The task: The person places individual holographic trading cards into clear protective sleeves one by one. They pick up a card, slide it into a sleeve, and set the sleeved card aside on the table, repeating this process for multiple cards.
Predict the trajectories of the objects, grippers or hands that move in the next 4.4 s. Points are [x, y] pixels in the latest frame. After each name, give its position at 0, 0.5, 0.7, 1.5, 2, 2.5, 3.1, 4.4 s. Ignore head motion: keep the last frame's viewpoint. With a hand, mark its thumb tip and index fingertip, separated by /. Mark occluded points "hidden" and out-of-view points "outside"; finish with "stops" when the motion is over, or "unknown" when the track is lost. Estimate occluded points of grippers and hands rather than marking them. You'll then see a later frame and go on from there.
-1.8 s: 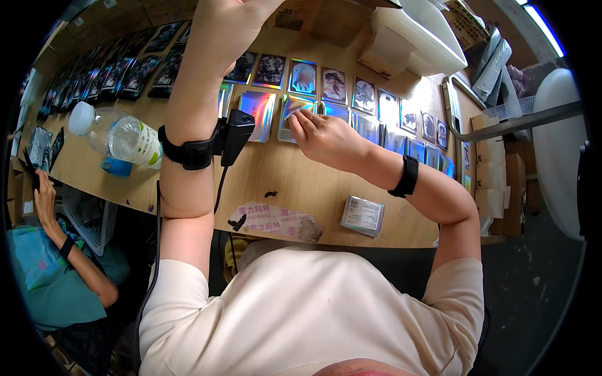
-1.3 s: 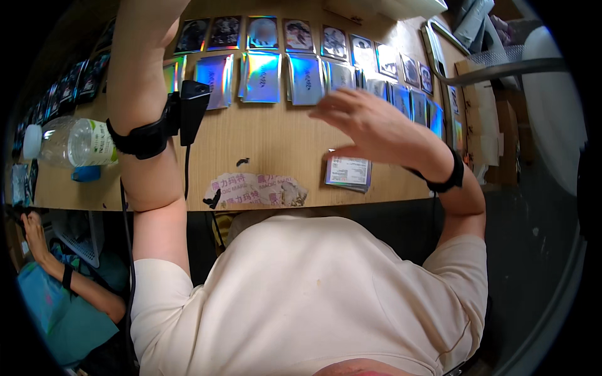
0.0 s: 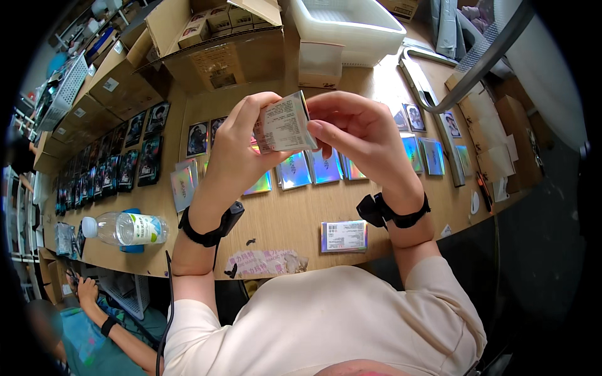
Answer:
holographic foil sleeve with white label: [285, 125] [289, 124] [283, 119] [263, 110] [265, 112] [246, 87] [240, 97] [236, 81]
translucent illustrated trading card: hidden hidden hidden [308, 104] [310, 99] [285, 129] [288, 114] [269, 124]
left hand: [296, 148]/[281, 100] [299, 149]/[286, 100] [293, 140]/[284, 96] [265, 131]/[265, 86] [269, 128]/[264, 94] [235, 103]/[240, 102] [239, 94]/[212, 68] [235, 99]/[211, 63]
right hand: [310, 130]/[302, 109] [315, 120]/[311, 107] [313, 122]/[311, 114] [328, 103]/[332, 99] [332, 97]/[334, 102] [314, 143]/[310, 133] [296, 136]/[298, 117] [296, 135]/[297, 91]

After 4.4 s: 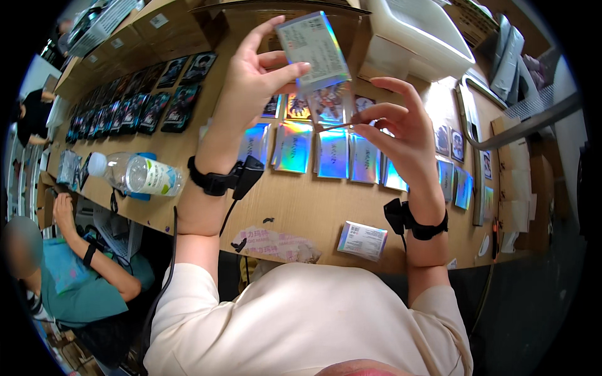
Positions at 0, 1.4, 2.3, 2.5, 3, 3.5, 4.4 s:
holographic foil sleeve with white label: [313, 51] [289, 46] [309, 61] [305, 61] [306, 61] [307, 59] [313, 64]
translucent illustrated trading card: [333, 106] [303, 94] [319, 112] [315, 113] [319, 112] [320, 113] [326, 119]
left hand: [305, 69]/[286, 23] [282, 59]/[268, 19] [303, 74]/[292, 30] [297, 73]/[290, 32] [300, 71]/[290, 30] [300, 70]/[288, 30] [307, 73]/[295, 35]
right hand: [358, 127]/[372, 84] [421, 105]/[443, 70] [336, 127]/[337, 120] [334, 127]/[335, 123] [337, 129]/[339, 126] [335, 136]/[337, 116] [333, 148]/[353, 80]

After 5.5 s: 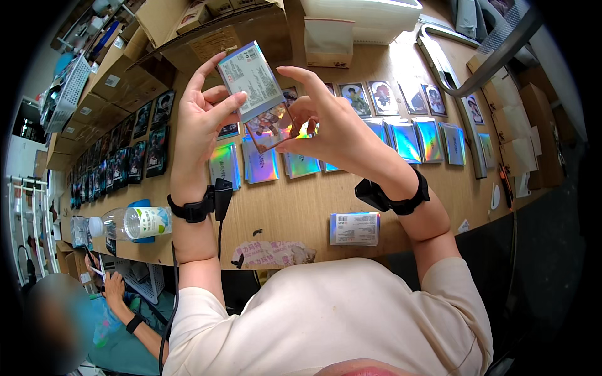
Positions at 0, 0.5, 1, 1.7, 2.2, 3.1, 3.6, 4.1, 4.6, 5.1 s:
holographic foil sleeve with white label: [250, 81] [250, 81] [251, 81] [252, 82] [247, 78] [253, 82] [254, 83] [261, 85] [273, 96] [438, 122]
left hand: [244, 95]/[227, 57] [244, 95]/[226, 58] [245, 96]/[227, 58] [245, 95]/[227, 58] [242, 93]/[224, 56] [247, 95]/[229, 58] [247, 96]/[230, 59] [248, 100]/[234, 61] [260, 112]/[240, 68] [279, 117]/[276, 79]
right hand: [283, 147]/[279, 72] [282, 147]/[280, 72] [282, 150]/[282, 77] [283, 148]/[279, 73] [289, 134]/[282, 80] [284, 149]/[283, 73] [284, 149]/[284, 72] [279, 145]/[284, 67] [281, 128]/[288, 62] [437, 125]/[435, 111]

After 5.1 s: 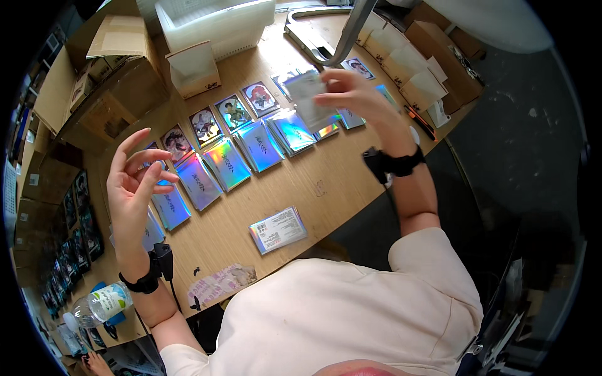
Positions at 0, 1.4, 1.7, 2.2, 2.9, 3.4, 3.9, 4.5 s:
holographic foil sleeve with white label: [309, 98] [342, 112] stops
holographic foil sleeve with white label: [277, 230] [277, 230] [277, 230] [275, 228] [195, 172] [151, 157] [157, 155] [156, 149]
left hand: [158, 162]/[147, 129] [154, 167]/[150, 135] [162, 171]/[160, 137] [197, 183]/[197, 155] [199, 191]/[183, 143] [171, 172]/[146, 131] [181, 170]/[152, 129] [167, 163]/[143, 127]
right hand: [315, 101]/[311, 88] [346, 108]/[341, 95] [298, 233]/[276, 208] [296, 234]/[278, 210] [207, 182]/[185, 143] [175, 143]/[173, 145] [178, 137]/[175, 131] [183, 142]/[183, 137]

